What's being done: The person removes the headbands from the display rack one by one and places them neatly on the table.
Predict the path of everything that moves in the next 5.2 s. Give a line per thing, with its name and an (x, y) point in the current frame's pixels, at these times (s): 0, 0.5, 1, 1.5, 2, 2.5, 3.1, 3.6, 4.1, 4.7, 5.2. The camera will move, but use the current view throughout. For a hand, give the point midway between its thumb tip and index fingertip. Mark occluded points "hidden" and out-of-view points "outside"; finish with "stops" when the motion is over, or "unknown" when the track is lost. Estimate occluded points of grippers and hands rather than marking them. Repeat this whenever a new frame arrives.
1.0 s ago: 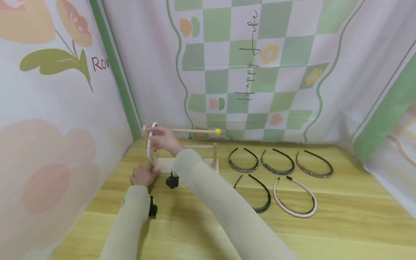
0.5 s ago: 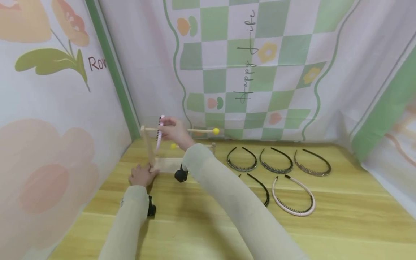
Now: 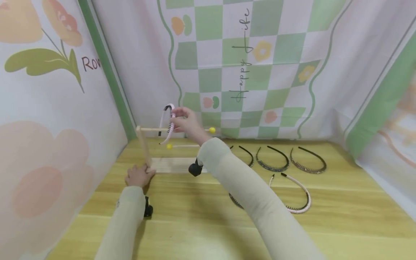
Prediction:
pale pink toothed headband: (167, 123) (177, 120) (194, 116) (214, 111) (237, 110) (269, 112) (295, 119) (319, 131) (332, 148) (343, 172) (343, 186)
right hand: (179, 116) (195, 112) (213, 109) (235, 106) (259, 107) (293, 111) (320, 119) (346, 133) (359, 151) (364, 175) (367, 191)

